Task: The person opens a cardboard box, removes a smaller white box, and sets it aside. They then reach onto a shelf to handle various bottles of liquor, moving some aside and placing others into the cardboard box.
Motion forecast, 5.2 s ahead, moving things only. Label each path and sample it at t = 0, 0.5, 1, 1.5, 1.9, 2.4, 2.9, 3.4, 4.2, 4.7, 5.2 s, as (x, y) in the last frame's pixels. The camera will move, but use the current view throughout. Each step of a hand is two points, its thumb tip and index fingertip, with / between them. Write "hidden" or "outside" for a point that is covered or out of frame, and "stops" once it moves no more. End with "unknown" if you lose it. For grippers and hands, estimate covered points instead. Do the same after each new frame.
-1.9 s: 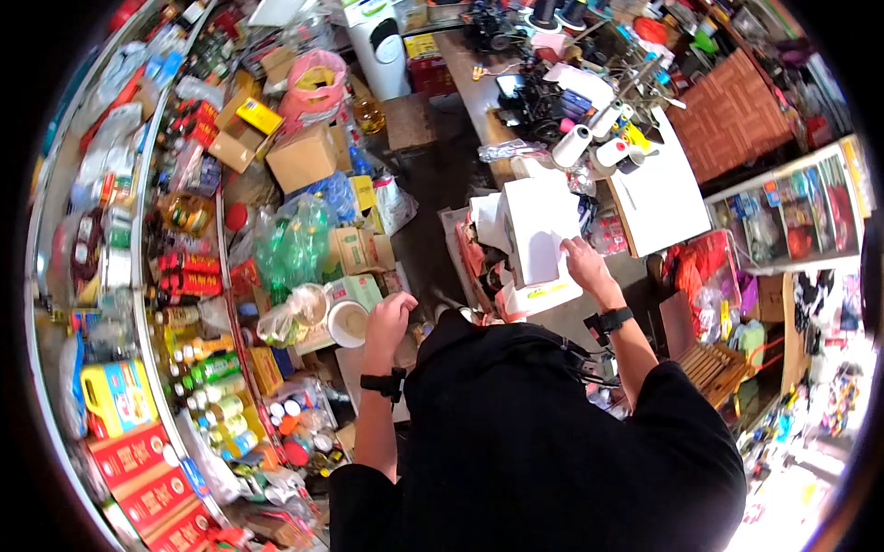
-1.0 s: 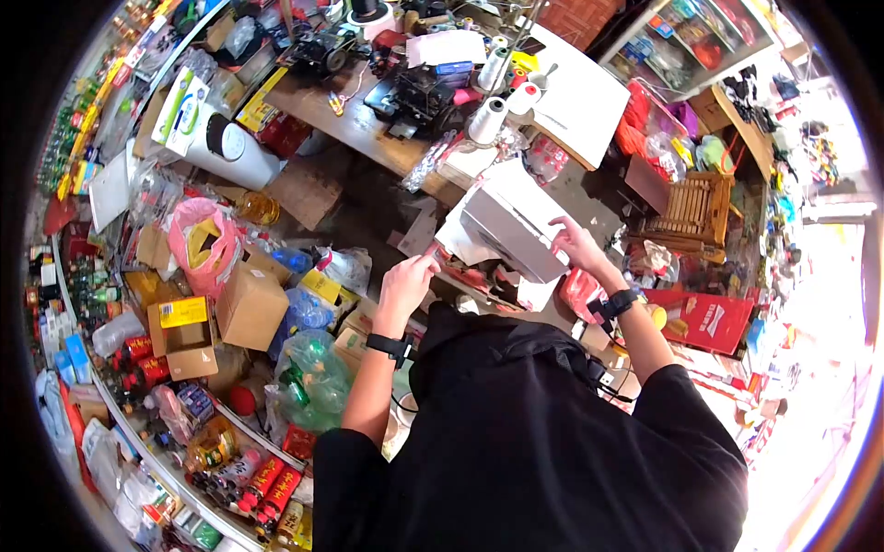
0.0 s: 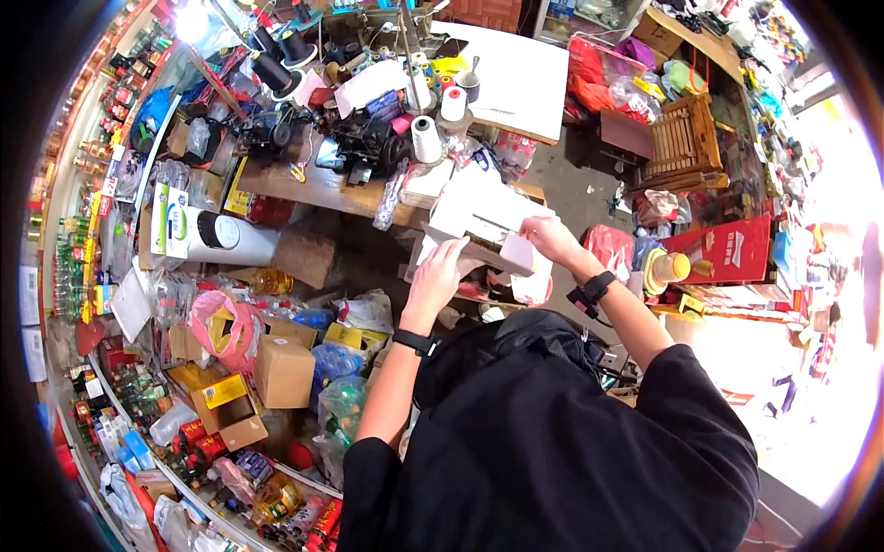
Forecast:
left hand: (455, 265)/(465, 244) (452, 236)/(463, 228) (446, 230)/(430, 214) (448, 230)/(432, 219) (455, 242)/(437, 231) (453, 245)/(446, 241) (456, 245)/(441, 240) (417, 245)/(412, 243) (342, 399)/(341, 386) (266, 345)/(265, 340) (238, 344)/(234, 336)
right hand: (529, 233)/(523, 232) (538, 249)/(554, 211) (530, 254)/(555, 214) (532, 244)/(553, 203) (543, 242)/(554, 198) (541, 244)/(542, 196) (543, 245)/(545, 195) (541, 246)/(537, 198) (475, 214)/(460, 214) (388, 215)/(370, 211) (307, 236)/(293, 234)

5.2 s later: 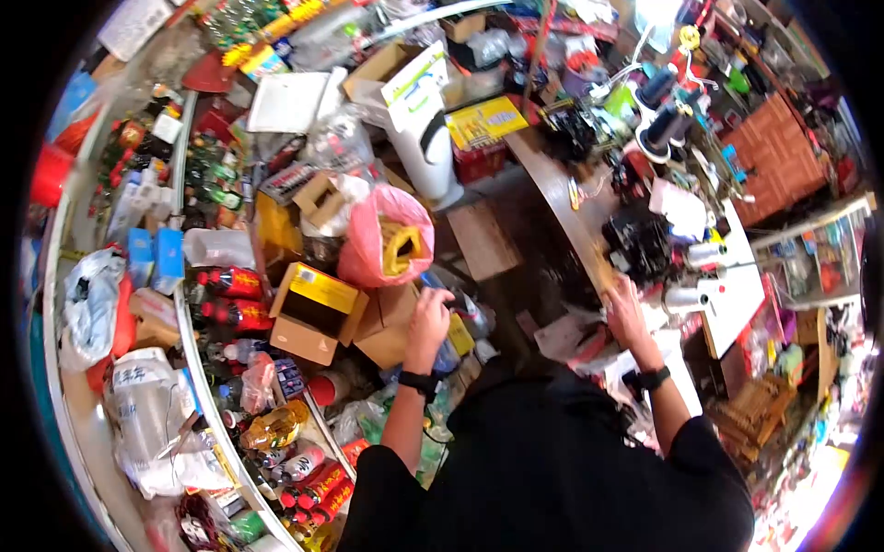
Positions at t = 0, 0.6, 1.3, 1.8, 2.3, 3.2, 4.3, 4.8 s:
left hand: (443, 305)/(448, 296) (423, 287)/(428, 283) (403, 309)/(405, 307) (402, 339)/(405, 336) (400, 342)/(403, 337) (364, 289)/(368, 284) (404, 160)/(407, 161) (388, 122)/(388, 118)
right hand: (611, 306)/(605, 293) (564, 246)/(552, 235) (481, 218)/(464, 215) (486, 251)/(470, 252) (479, 248)/(461, 249) (448, 161)/(438, 163) (433, 73)/(425, 69) (423, 64)/(411, 58)

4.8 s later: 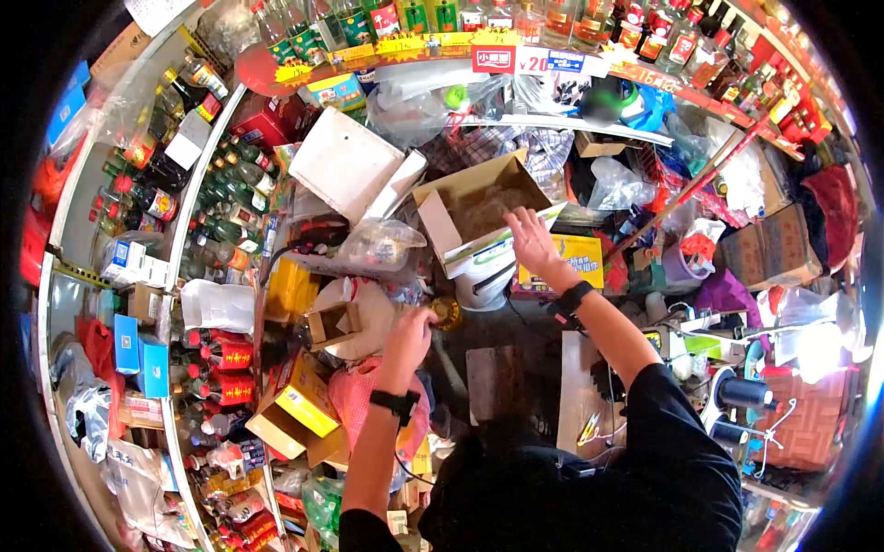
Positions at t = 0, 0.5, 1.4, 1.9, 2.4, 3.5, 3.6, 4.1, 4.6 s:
left hand: (427, 325)/(430, 319) (460, 242)/(455, 220) (449, 232)/(447, 179) (447, 236)/(451, 216) (451, 234)/(456, 225) (407, 461)/(418, 455) (405, 465)/(418, 461) (424, 484)/(434, 486) (434, 498)/(446, 500)
right hand: (517, 234)/(507, 217) (547, 213)/(537, 184) (529, 200)/(517, 180) (529, 202)/(508, 177) (522, 216)/(513, 205) (558, 387)/(559, 353) (558, 407)/(562, 372) (527, 476)/(531, 475) (547, 504)/(548, 504)

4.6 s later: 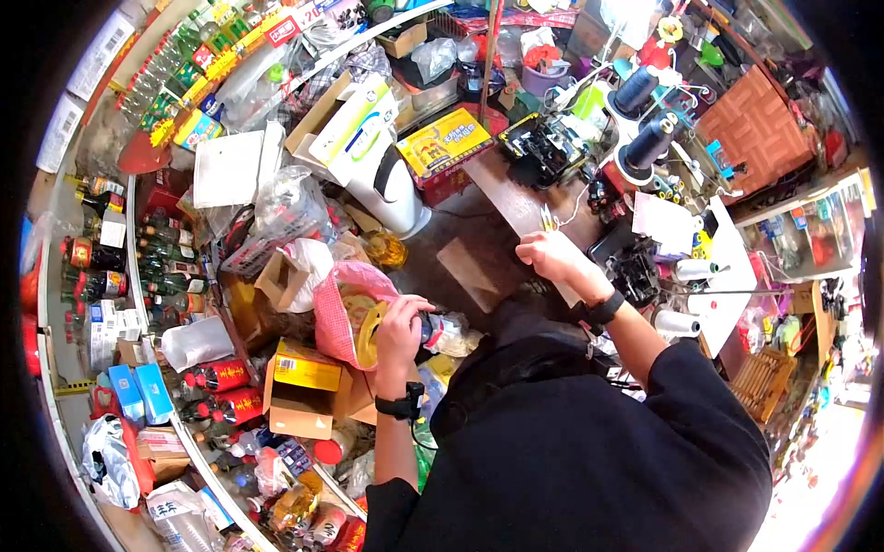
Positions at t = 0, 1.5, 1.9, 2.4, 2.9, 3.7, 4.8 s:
left hand: (415, 314)/(427, 308) (373, 350)/(380, 341) (344, 334)/(352, 322) (256, 198)/(262, 182) (213, 137)/(213, 144) (182, 117)/(182, 99) (260, 48)/(256, 62)
right hand: (531, 261)/(531, 259) (449, 279)/(450, 277) (434, 252)/(430, 251) (357, 116)/(347, 120) (365, 20)/(368, 23) outside outside

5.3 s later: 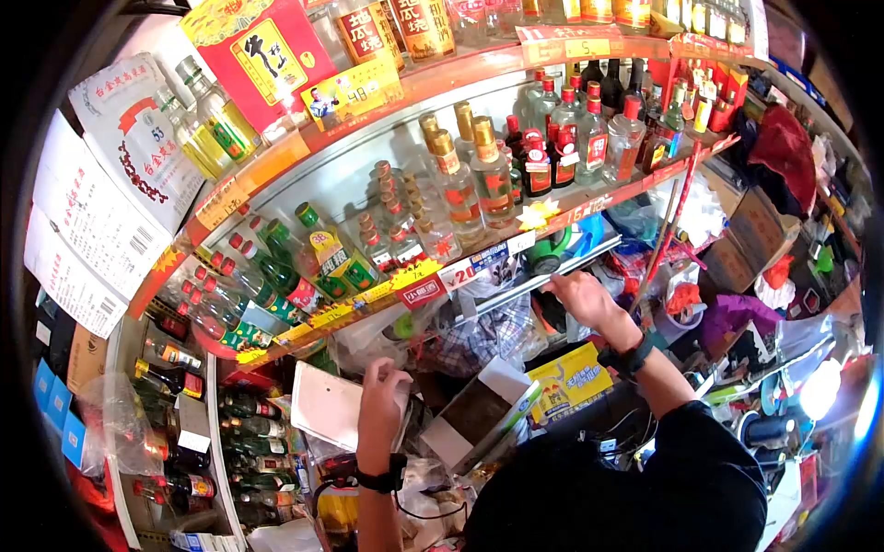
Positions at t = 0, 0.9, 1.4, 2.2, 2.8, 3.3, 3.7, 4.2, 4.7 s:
left hand: (394, 387)/(404, 376) (342, 419)/(323, 391) unknown
right hand: (549, 289)/(556, 289) (562, 307)/(554, 278) (540, 287)/(550, 242) (531, 261)/(537, 208) (514, 150)/(498, 113) (491, 139)/(475, 103) (476, 141)/(474, 104) (479, 142)/(478, 106) (483, 137)/(473, 100)

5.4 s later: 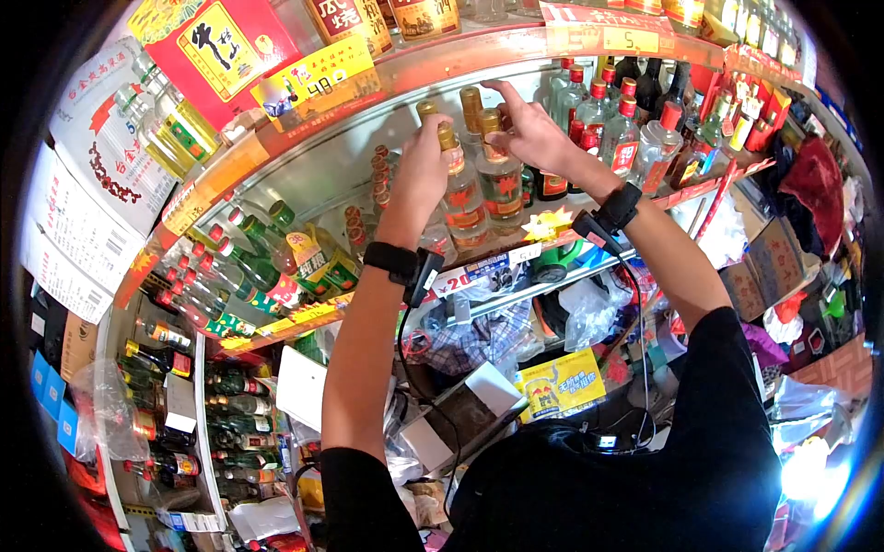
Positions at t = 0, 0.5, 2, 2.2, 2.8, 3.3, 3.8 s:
left hand: (453, 146)/(445, 120) (419, 104)/(416, 102) (427, 130)/(421, 100) (431, 129)/(423, 98) (425, 149)/(418, 106) (443, 184)/(434, 134) (430, 200)/(425, 143)
right hand: (493, 131)/(485, 84) (498, 86)/(500, 78) (476, 120)/(468, 78) (481, 117)/(472, 76) (532, 136)/(526, 129) (520, 164)/(509, 141) (528, 168)/(504, 136)

